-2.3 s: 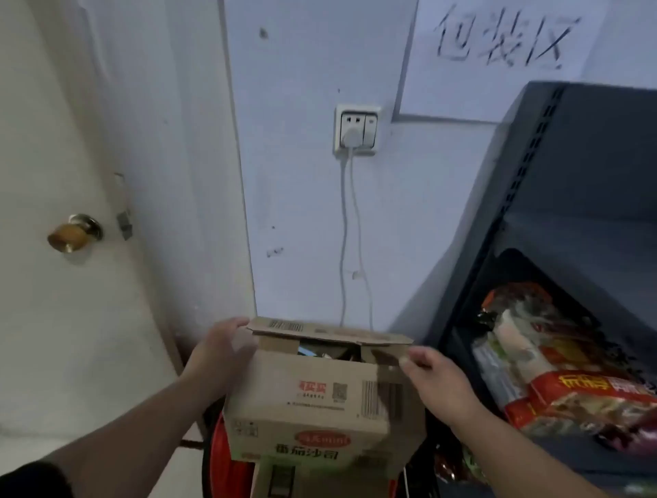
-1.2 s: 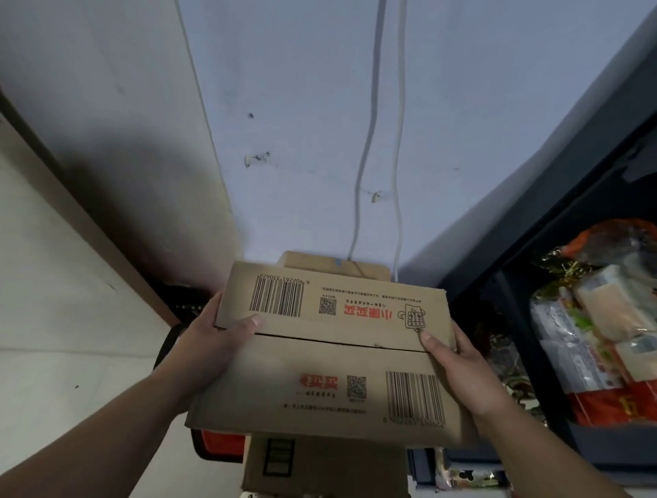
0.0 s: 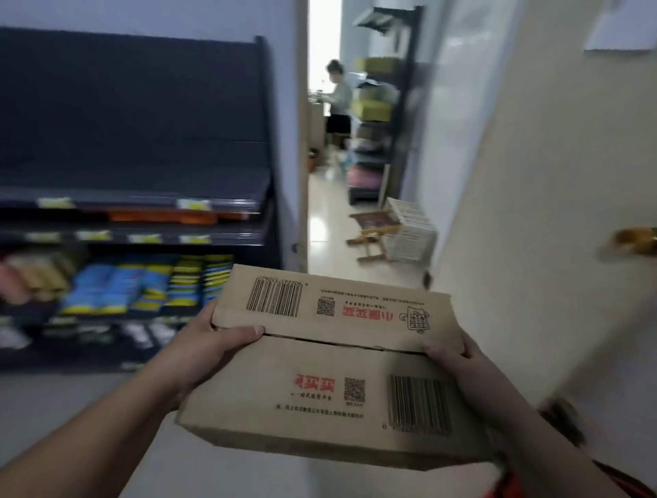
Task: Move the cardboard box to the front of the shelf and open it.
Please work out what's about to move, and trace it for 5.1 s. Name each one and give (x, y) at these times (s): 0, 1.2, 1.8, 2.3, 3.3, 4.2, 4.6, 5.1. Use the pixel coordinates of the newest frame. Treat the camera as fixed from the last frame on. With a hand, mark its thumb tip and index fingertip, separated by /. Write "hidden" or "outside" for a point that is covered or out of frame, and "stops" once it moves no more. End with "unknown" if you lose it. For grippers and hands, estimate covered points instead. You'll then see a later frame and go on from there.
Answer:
cardboard box: (337, 365) outside outside outside outside outside outside outside
left hand: (261, 333)/(254, 301) outside outside outside outside outside outside outside
right hand: (423, 343)/(424, 325) outside outside outside outside outside outside outside

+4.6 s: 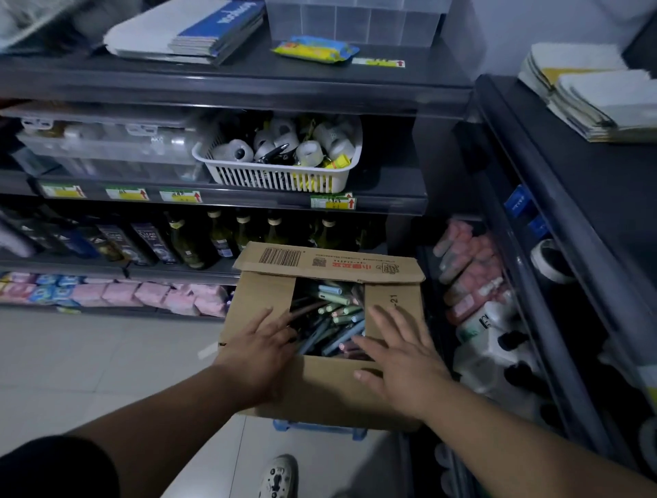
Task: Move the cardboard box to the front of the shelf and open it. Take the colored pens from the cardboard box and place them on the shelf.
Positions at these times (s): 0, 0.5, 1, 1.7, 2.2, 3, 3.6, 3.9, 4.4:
cardboard box: (326, 334) (327, 325) (325, 320) (322, 313) (315, 323) (319, 314) stops
left hand: (285, 389)/(301, 332) (254, 337)/(234, 275) (271, 374)/(259, 303) (285, 274)/(280, 226) (287, 275)/(280, 235) (297, 313)/(295, 315) (297, 303)/(296, 301) (305, 287)/(304, 294) (311, 304)/(318, 299)
right hand: (354, 365)/(351, 330) (445, 330)/(447, 300) (387, 383)/(404, 326) (364, 280)/(382, 230) (348, 288)/(367, 247) (316, 288)/(321, 263) (316, 306)/(323, 289) (331, 293)/(325, 295) (333, 254)/(327, 250)

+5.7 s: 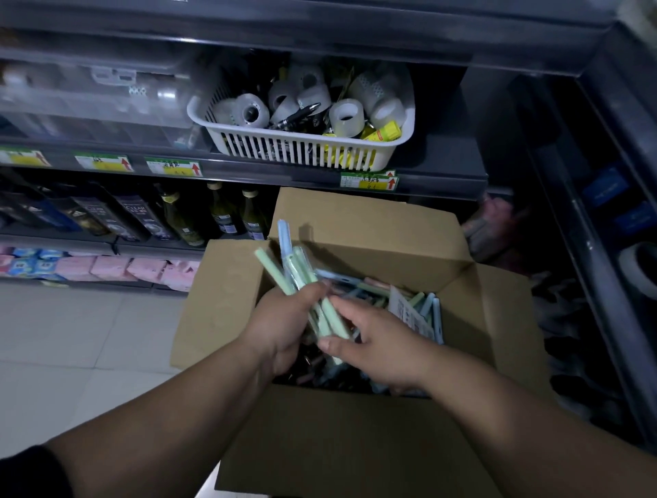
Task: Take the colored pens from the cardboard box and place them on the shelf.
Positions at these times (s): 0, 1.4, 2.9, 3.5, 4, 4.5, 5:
bunch of pastel pens: (303, 293) (257, 311) outside hidden hidden hidden hidden
bunch of black pens: hidden (330, 275) outside hidden hidden hidden hidden
left hand: (328, 286)/(331, 290) (282, 301)/(265, 289) outside unknown
right hand: (315, 336)/(309, 298) (330, 249)/(329, 252) outside unknown

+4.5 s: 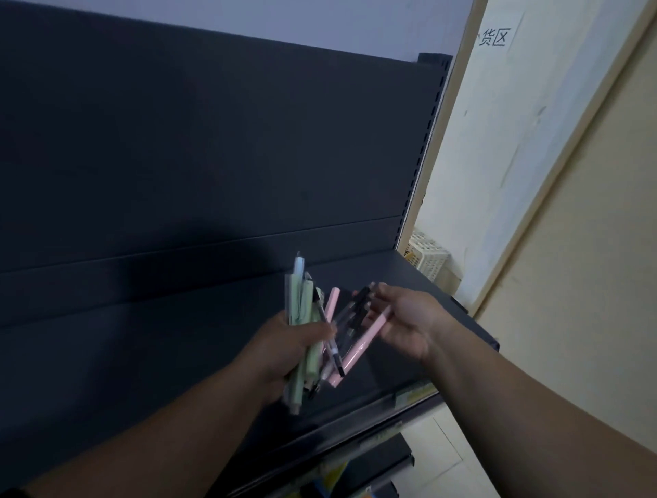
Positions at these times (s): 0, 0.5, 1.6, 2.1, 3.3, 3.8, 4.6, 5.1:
bunch of pastel pens: (302, 334) (331, 322) (243, 346) (138, 362) (69, 408) (185, 345) (324, 325) (328, 322)
pink pen: (361, 346) (394, 299) (398, 303) (398, 303) (398, 303) (398, 303) (406, 296) (408, 306)
pink pen: (327, 318) (344, 302) (265, 329) (219, 413) (177, 401) (295, 327) (378, 320) (378, 320)
bunch of black pens: (347, 323) (341, 310) (281, 344) (207, 362) (173, 338) (153, 343) stops
black pen: (327, 331) (349, 314) (263, 339) (157, 339) (97, 391) (207, 330) (339, 315) (342, 312)
left hand: (335, 330)/(326, 322) (355, 309)/(342, 309) (272, 342)/(260, 332) (163, 355)/(151, 350) (97, 391)/(88, 390) (210, 333)/(201, 332) (342, 316)/(335, 314) (347, 312)/(339, 310)
right hand: (373, 288)/(364, 289) (406, 245)/(398, 244) (314, 335)/(306, 330) (231, 356)/(230, 351) (141, 388)/(188, 373) (285, 319)/(293, 323) (413, 299)/(410, 305) (406, 311)/(393, 296)

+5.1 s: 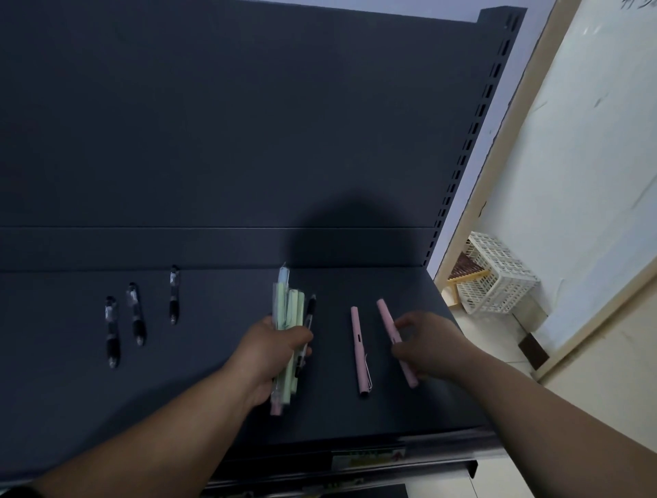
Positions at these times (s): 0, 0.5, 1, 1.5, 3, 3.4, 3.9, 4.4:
bunch of pastel pens: (285, 339) (277, 338) (276, 336) (246, 313) (334, 360) (334, 370) (350, 365) (356, 350)
pink pen: (397, 343) (385, 352) (378, 351) (378, 351) (378, 351) (378, 351) (394, 352) (396, 346)
pink pen: (360, 350) (360, 350) (357, 349) (341, 347) (369, 357) (369, 357) (379, 361) (383, 343)
black pen: (307, 331) (299, 330) (298, 329) (274, 304) (367, 337) (359, 338) (402, 354) (399, 330)
left hand: (311, 332)/(305, 327) (303, 332)/(298, 327) (301, 331)/(297, 322) (279, 305)/(273, 298) (300, 338)/(292, 363) (335, 379)/(304, 392) (358, 441)/(337, 328) (380, 395)/(350, 321)
right hand: (395, 349)/(389, 325) (384, 358)/(385, 340) (346, 346)/(367, 336) (343, 336)/(330, 333) (346, 352)/(361, 321) (344, 358)/(356, 336) (383, 419)/(382, 330) (379, 369)/(387, 324)

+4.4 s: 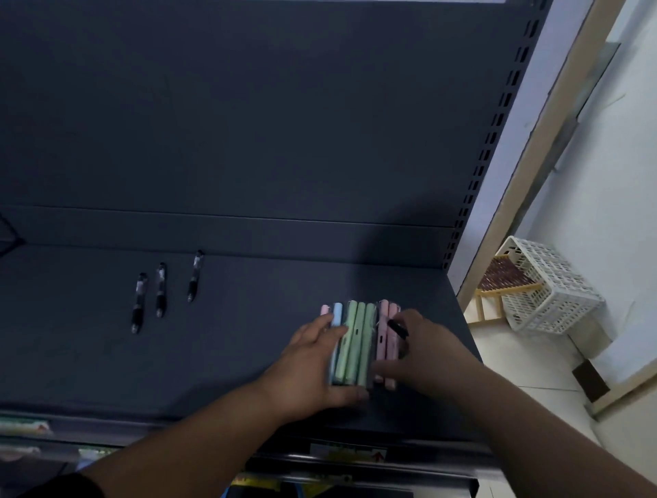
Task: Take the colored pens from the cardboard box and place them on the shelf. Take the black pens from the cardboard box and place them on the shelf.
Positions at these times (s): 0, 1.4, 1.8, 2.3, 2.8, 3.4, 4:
bunch of pastel pens: (349, 344) (309, 332) (309, 332) hidden hidden hidden hidden
pink pen: (392, 345) (350, 324) (350, 324) hidden hidden hidden hidden
pink pen: (381, 341) (346, 326) (346, 326) hidden hidden hidden hidden
bunch of black pens: (162, 291) (138, 290) (123, 304) (92, 308) hidden hidden hidden
left hand: (367, 392)/(348, 315) (142, 311)/(151, 275) (125, 325)/(142, 305) outside unknown
right hand: (370, 366)/(388, 322) (162, 301)/(168, 290) (146, 322)/(144, 316) outside outside outside outside

